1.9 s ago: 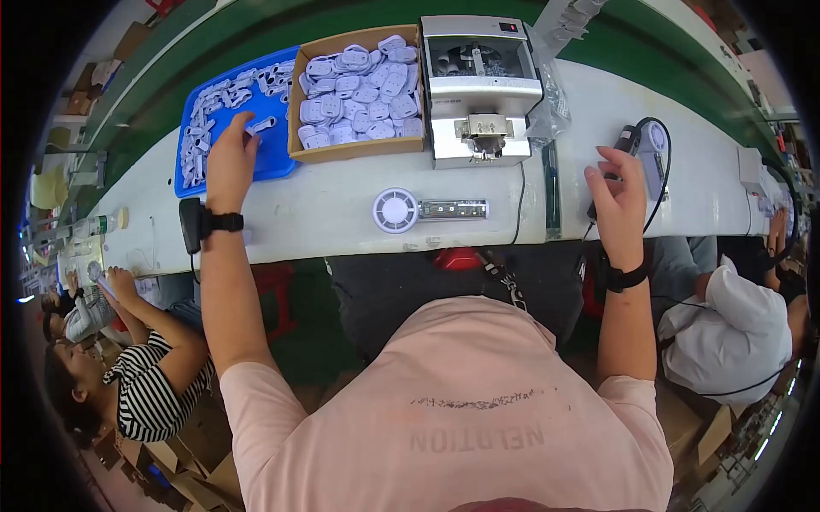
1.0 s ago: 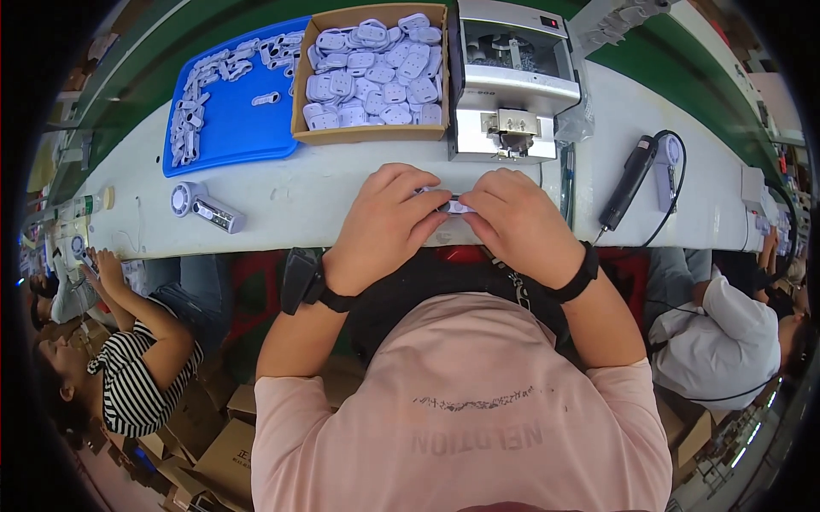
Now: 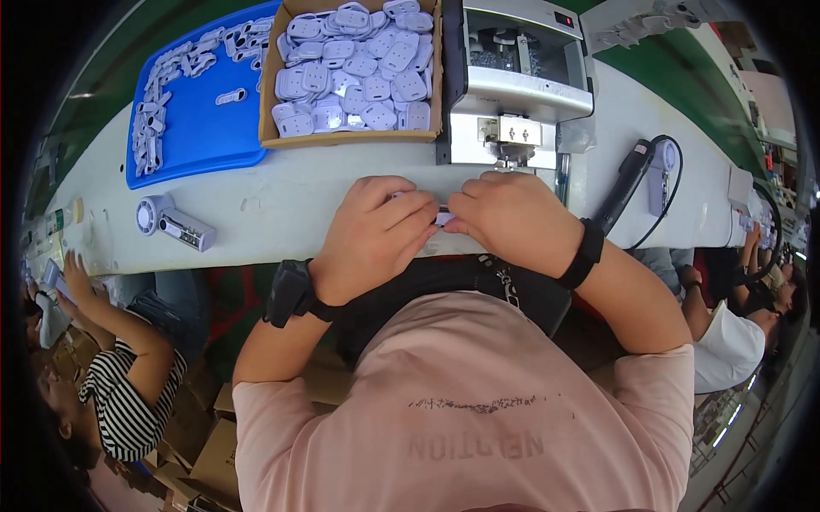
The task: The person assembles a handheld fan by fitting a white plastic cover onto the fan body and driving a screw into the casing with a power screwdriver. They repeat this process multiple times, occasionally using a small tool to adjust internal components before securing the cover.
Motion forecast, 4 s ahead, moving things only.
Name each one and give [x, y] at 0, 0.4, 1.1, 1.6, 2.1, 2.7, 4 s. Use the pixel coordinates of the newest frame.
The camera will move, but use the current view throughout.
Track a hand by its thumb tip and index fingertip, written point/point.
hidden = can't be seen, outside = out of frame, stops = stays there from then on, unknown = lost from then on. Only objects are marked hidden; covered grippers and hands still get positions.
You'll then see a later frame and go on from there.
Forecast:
lavender handheld fan: [436, 215] [453, 242] [444, 244] [456, 228] [107, 304] [148, 262] [148, 262]
lavender handheld fan: [660, 175] [660, 175] [660, 175] [660, 175] [660, 175] [650, 163] [501, 215]
narrow plastic cover with round hole: [445, 218] [452, 240] [442, 252] [471, 239] hidden hidden hidden
left hand: [430, 228]/[438, 213] [432, 249]/[440, 223] [434, 258]/[439, 225] [425, 254]/[443, 215] [134, 245]/[127, 244] [120, 204]/[105, 201] [460, 232]/[470, 196]
right hand: [461, 228]/[475, 213] [459, 249]/[456, 215] [461, 259]/[452, 223] [479, 249]/[474, 210] [616, 248]/[627, 224] [652, 195]/[663, 186] [509, 237]/[514, 200]

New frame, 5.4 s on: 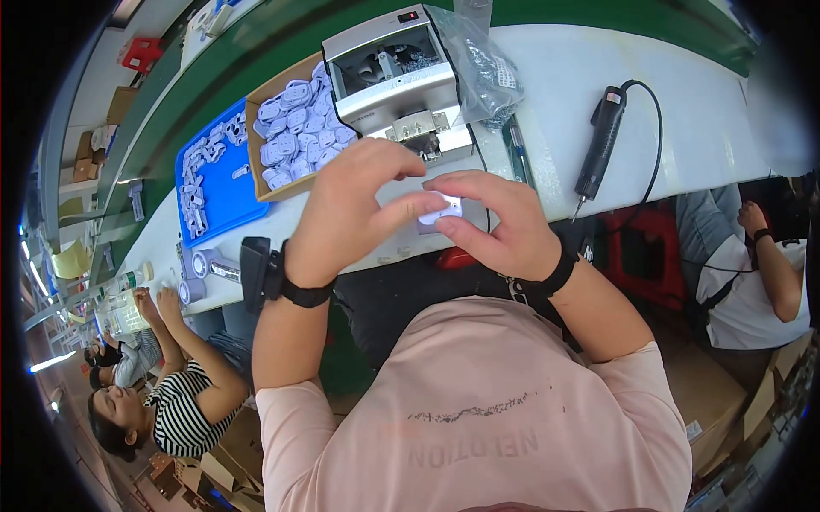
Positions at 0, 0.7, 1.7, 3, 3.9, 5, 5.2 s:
lavender handheld fan: [442, 214] [440, 219] [410, 228] [407, 231] [410, 235] [432, 223] [455, 220]
black power screwdriver: [600, 143] [603, 142] [560, 151] [243, 261] [404, 112] [257, 304] [379, 223]
rounded plastic end cap: [439, 209] [446, 215] [422, 234] [428, 224] [428, 231] [445, 217] [467, 215]
left hand: [441, 213]/[415, 183] [450, 237]/[442, 196] [437, 254]/[420, 215] [440, 240]/[427, 206] [449, 255]/[422, 211] [462, 238]/[449, 218] [476, 236]/[465, 193]
right hand: [445, 232]/[439, 186] [600, 139]/[610, 129] [493, 173]/[522, 93] [338, 247]/[320, 130] [402, 144]/[396, 100] [373, 290]/[384, 172] [534, 207]/[519, 96]

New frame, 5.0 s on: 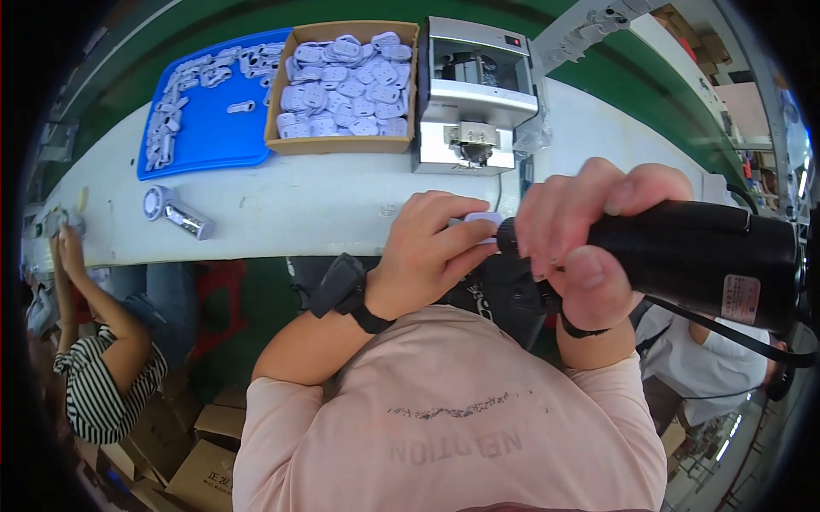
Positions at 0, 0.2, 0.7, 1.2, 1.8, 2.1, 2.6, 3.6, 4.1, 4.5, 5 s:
lavender handheld fan: [474, 227] [488, 229] [443, 224] [417, 216] [417, 216] [420, 220] [431, 222] [433, 231] [426, 243] [425, 249] [424, 238]
black power screwdriver: [666, 253] [677, 225] [585, 191] stops
narrow plastic cover with round hole: [241, 106] [241, 106] [241, 106] [245, 112] [436, 239] [443, 217] [442, 219] [445, 232] [435, 252] [438, 254] [431, 245]
left hand: [489, 247]/[493, 227] [495, 248]/[505, 208] [435, 235]/[447, 206] [236, 119]/[244, 94] [423, 259]/[429, 224] [410, 237]/[419, 197] [422, 233]/[429, 216] [420, 243]/[432, 226] [425, 257]/[431, 227] [424, 259]/[431, 230] [421, 254]/[433, 212]
right hand: [558, 271]/[624, 188] [660, 239]/[653, 172] [598, 172]/[596, 175] [612, 192]/[629, 184] [450, 253]/[447, 232] [460, 230]/[461, 215] [455, 234]/[461, 221] [450, 242]/[460, 220] [452, 257]/[448, 225] [450, 260]/[445, 230] [450, 250]/[447, 217]

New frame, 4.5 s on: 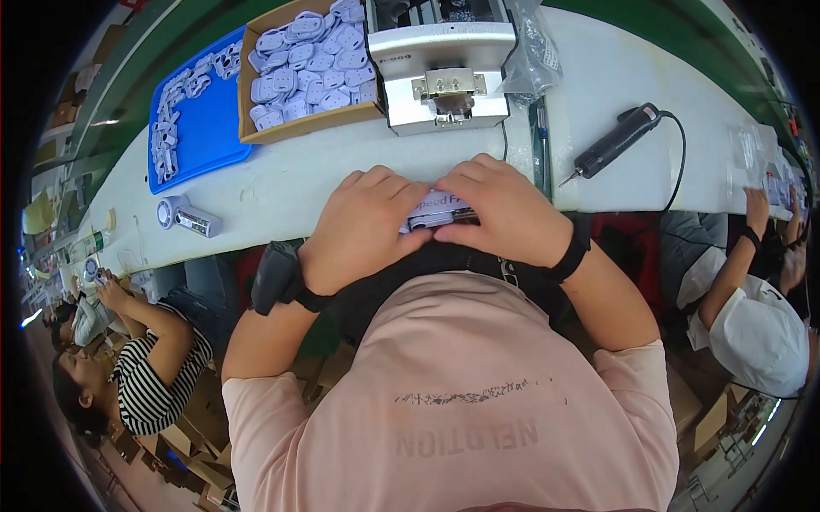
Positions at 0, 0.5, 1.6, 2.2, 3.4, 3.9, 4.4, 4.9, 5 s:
lavender handheld fan: [432, 211] [428, 200] hidden hidden [148, 227] stops
left hand: [424, 225]/[428, 193] [417, 220]/[422, 174] [161, 203]/[142, 200] [279, 167]/[274, 156] [293, 152]/[286, 141] [291, 150]/[283, 139] [264, 143]/[261, 132] [258, 140]/[255, 131] [257, 141]/[255, 133]
right hand: [453, 224]/[445, 190] [455, 212]/[447, 176] [643, 152]/[636, 155] [619, 156]/[617, 164] [605, 141]/[605, 148] [605, 139]/[608, 148] [609, 133]/[606, 139] [658, 139]/[631, 144] [658, 138]/[630, 143]

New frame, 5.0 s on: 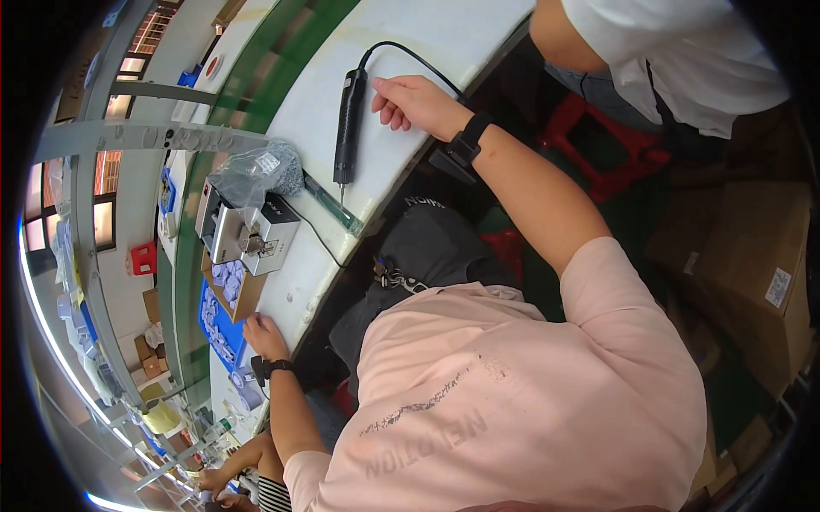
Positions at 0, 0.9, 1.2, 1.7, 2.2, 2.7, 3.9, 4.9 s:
left hand: [264, 317]/[260, 314] [282, 317]/[275, 314] [290, 321]/[282, 316] [291, 322]/[282, 318] [371, 373]/[369, 365] [373, 342]/[371, 329] [382, 355]/[375, 337] [372, 352]/[371, 340]
right hand: [376, 84]/[379, 113] [397, 98]/[410, 113] [415, 84]/[424, 102] [420, 83]/[424, 102] [404, 91]/[410, 105] [398, 103]/[407, 107] [402, 106]/[411, 104] [392, 124]/[403, 119]

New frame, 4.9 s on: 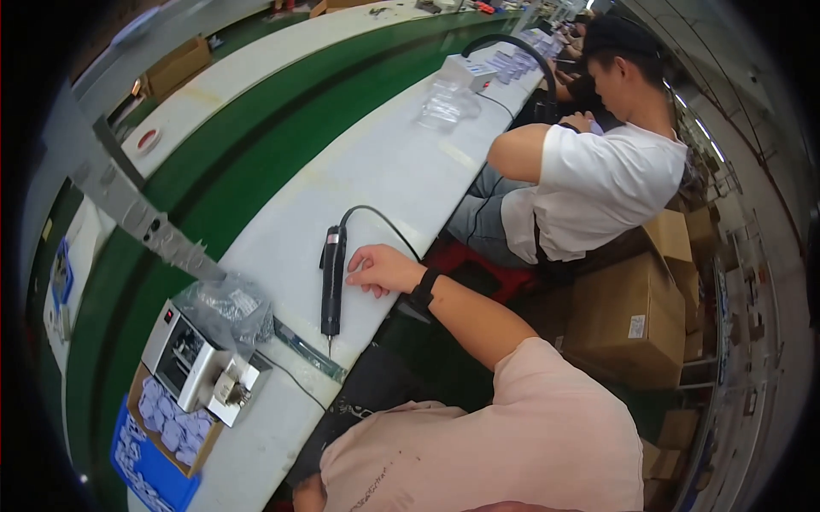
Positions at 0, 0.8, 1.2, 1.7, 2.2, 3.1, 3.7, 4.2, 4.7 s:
lavender handheld fan: hidden [401, 173] [401, 173] [401, 173] [401, 173] [401, 173] [401, 173] [422, 166] [413, 167]
left hand: [335, 488]/[324, 477] [322, 485]/[319, 473] [332, 495]/[329, 495] [289, 494]/[292, 502] [312, 480]/[297, 478] [336, 493]/[326, 484] [341, 507]/[337, 499] [346, 491]/[338, 485] outside/[261, 509]
right hand: [351, 279]/[354, 273] [351, 278]/[356, 272] [354, 280]/[357, 273] [352, 276]/[355, 269] [360, 269]/[359, 262] [354, 281]/[351, 274] [363, 277]/[361, 272] [441, 182]/[445, 173] [434, 158]/[437, 145]

